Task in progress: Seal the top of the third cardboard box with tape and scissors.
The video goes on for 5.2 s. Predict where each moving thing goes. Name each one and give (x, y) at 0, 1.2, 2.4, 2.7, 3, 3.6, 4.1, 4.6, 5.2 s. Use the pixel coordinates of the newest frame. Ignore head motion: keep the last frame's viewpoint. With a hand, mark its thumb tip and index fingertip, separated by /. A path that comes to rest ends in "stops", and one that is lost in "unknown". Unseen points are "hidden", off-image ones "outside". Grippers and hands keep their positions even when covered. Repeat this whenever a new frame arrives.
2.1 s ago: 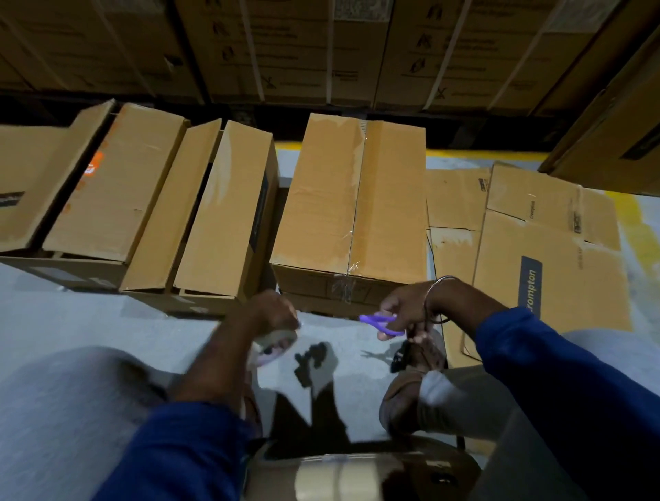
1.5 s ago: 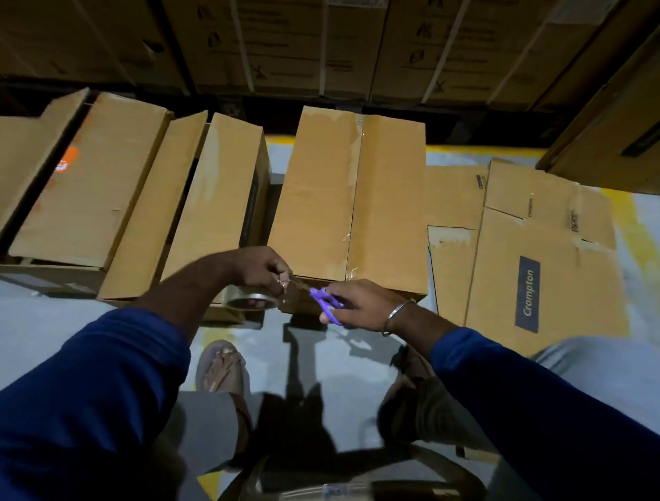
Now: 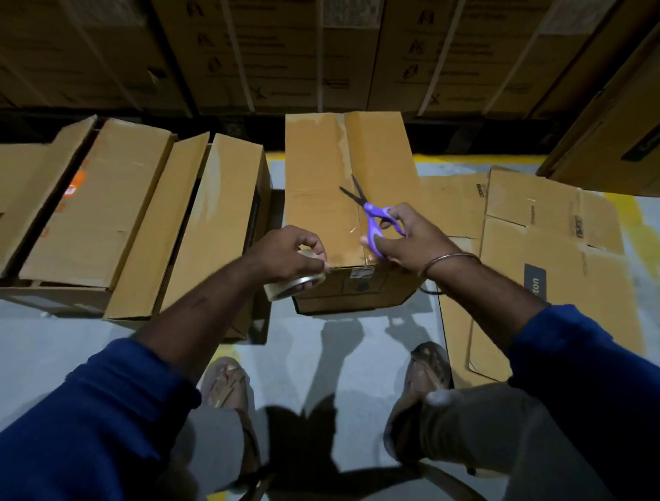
clear tape roll: (295, 283) (212, 296) (228, 284) (226, 287) (223, 288) (225, 288) (227, 285) (193, 290) (211, 286)
purple-handled scissors: (373, 215) (513, 232) (458, 265) (458, 253) (302, 333) (265, 296) (265, 296) (259, 318) (381, 203)
left hand: (326, 264)/(321, 265) (258, 287)/(248, 282) (255, 276)/(252, 271) (255, 281)/(251, 276) (255, 286)/(248, 275) (254, 281)/(250, 274) (255, 281)/(252, 274) (224, 284)/(221, 276) (253, 261)/(249, 259)
right hand: (363, 239)/(379, 223) (508, 251)/(509, 243) (447, 281)/(448, 277) (433, 260)/(442, 265) (281, 341)/(293, 349) (249, 294)/(258, 320) (250, 298)/(260, 318) (248, 334)/(267, 342) (386, 221)/(399, 213)

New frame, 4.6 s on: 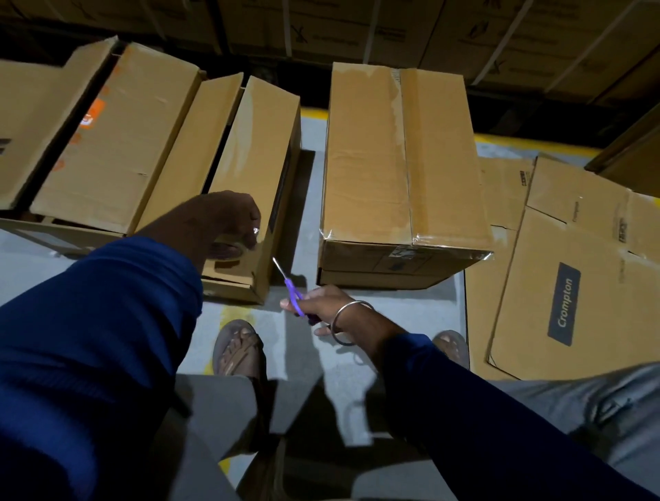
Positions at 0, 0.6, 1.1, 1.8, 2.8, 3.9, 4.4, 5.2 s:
clear tape roll: (223, 249) (254, 248) (253, 236) (252, 235) (270, 240) (292, 246) (308, 240) (301, 224)
purple-handled scissors: (291, 288) (436, 178) (429, 185) (429, 185) (429, 185) (429, 185) (429, 181) (475, 189)
left hand: (256, 247)/(253, 237) (303, 226)/(299, 222) (302, 216)/(298, 213) (301, 213)/(295, 211) (317, 228)/(310, 224) (337, 235)/(331, 231) (339, 220)/(339, 219) (332, 209)/(314, 193)
right hand: (280, 304)/(298, 315) (439, 199)/(454, 192) (353, 239)/(349, 236) (324, 259)/(317, 248) (457, 254)/(479, 245) (469, 271)/(496, 243) (441, 191)/(448, 190) (479, 203)/(485, 205)

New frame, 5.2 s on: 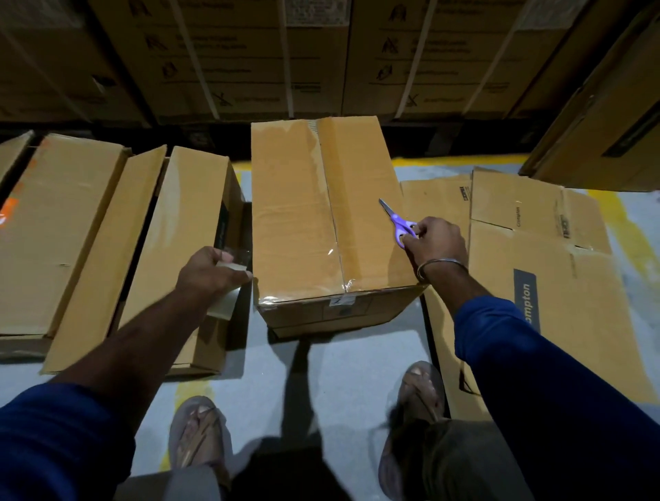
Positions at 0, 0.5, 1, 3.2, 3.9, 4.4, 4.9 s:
clear tape roll: (224, 294) (238, 295) (239, 295) hidden (244, 242) (304, 323) (327, 286)
purple-handled scissors: (399, 224) (424, 216) (403, 215) hidden (393, 188) (391, 257) (335, 239)
right hand: (406, 236)/(414, 237) (419, 226)/(423, 243) (400, 225)/(407, 231) unknown

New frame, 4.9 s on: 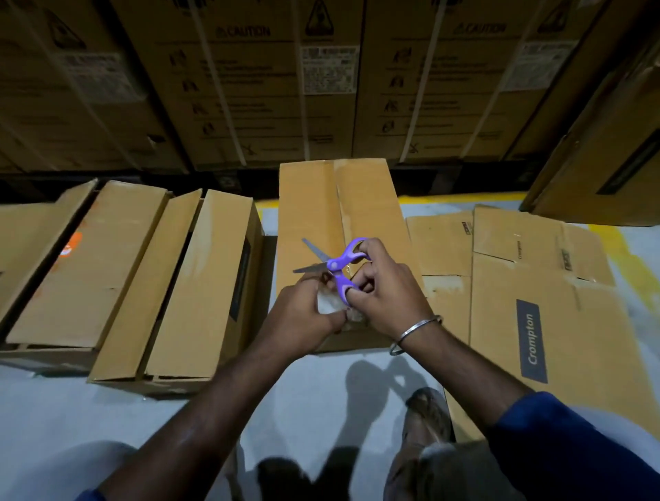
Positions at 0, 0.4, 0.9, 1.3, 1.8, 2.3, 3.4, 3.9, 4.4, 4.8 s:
clear tape roll: (331, 303) (342, 301) (204, 344) (202, 327) (206, 325) (212, 329) (212, 334) (212, 330) (212, 329) (206, 331)
purple-handled scissors: (337, 265) (384, 241) (544, 251) (496, 264) (459, 271) (432, 299) (252, 357) (254, 342) (254, 337) (246, 337)
left hand: (352, 310)/(337, 292) (365, 314)/(352, 259) (249, 339)/(244, 320) (237, 317)/(229, 315) (242, 316)/(234, 316) (246, 317)/(237, 316) (241, 328)/(233, 320) (241, 324)/(235, 317) (241, 323)/(236, 317) (233, 325)/(230, 318)
right hand: (349, 291)/(353, 259) (383, 279)/(388, 253) (519, 287)/(541, 277) (502, 286)/(504, 275) (462, 283)/(462, 283) (424, 319)/(431, 311) (241, 352)/(247, 380) (243, 337)/(250, 363) (244, 343)/(250, 358) (236, 334)/(243, 356)

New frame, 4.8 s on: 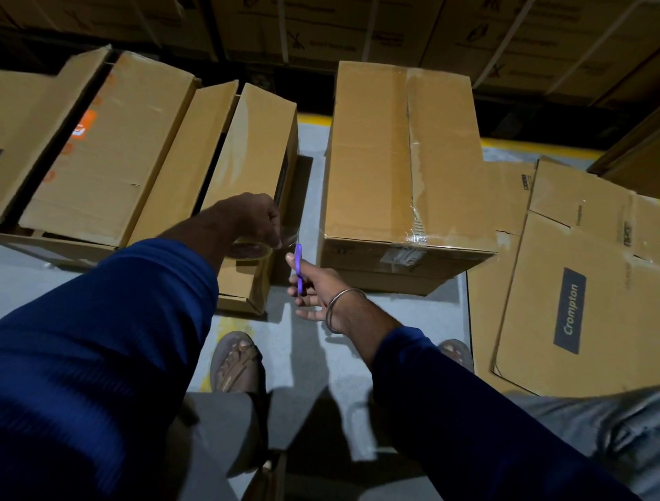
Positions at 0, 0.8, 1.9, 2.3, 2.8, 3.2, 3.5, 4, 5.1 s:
clear tape roll: (247, 248) (298, 251) (261, 225) (261, 227) (276, 229) (274, 233) (283, 241) (293, 243) (294, 243)
purple-handled scissors: (298, 262) (442, 193) (426, 182) stops
left hand: (277, 246)/(275, 239) (328, 201)/(329, 213) (298, 185)/(294, 187) (299, 187)/(294, 187) (315, 190)/(310, 191) (317, 198)/(313, 199) (326, 209)/(322, 213) (335, 216)/(332, 220) (339, 216)/(334, 219)
right hand: (286, 257)/(289, 282) (444, 211)/(456, 210) (321, 243)/(322, 240) (346, 241)/(334, 232) (337, 243)/(348, 237) (374, 250)/(374, 242) (461, 256)/(480, 248) (510, 266)/(508, 255) (506, 263)/(509, 248)

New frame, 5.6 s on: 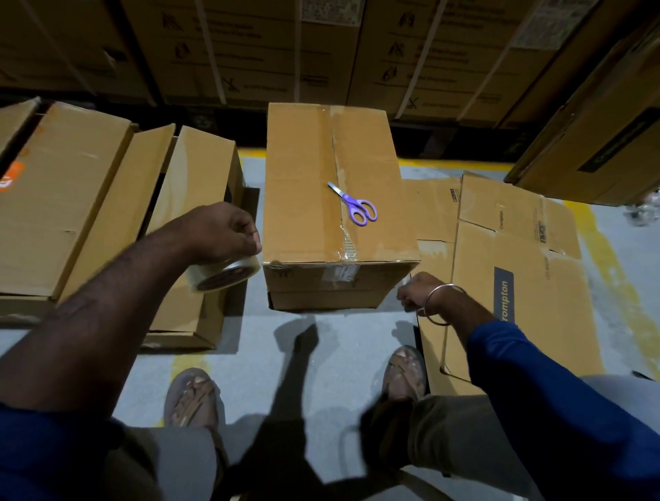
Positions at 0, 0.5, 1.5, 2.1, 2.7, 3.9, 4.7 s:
clear tape roll: (224, 273) (226, 273) (228, 273) (242, 269) (168, 243) hidden hidden
purple-handled scissors: (354, 206) (354, 206) (354, 206) (354, 205) (263, 224) hidden hidden
left hand: (262, 244)/(259, 246) (264, 243)/(260, 244) (266, 246)/(263, 247) (272, 240)/(273, 242) (185, 212)/(190, 213) unknown
right hand: (399, 297)/(401, 303) (356, 251)/(350, 256) (348, 244)/(350, 253) (366, 216)/(377, 216) (292, 250)/(299, 255) unknown

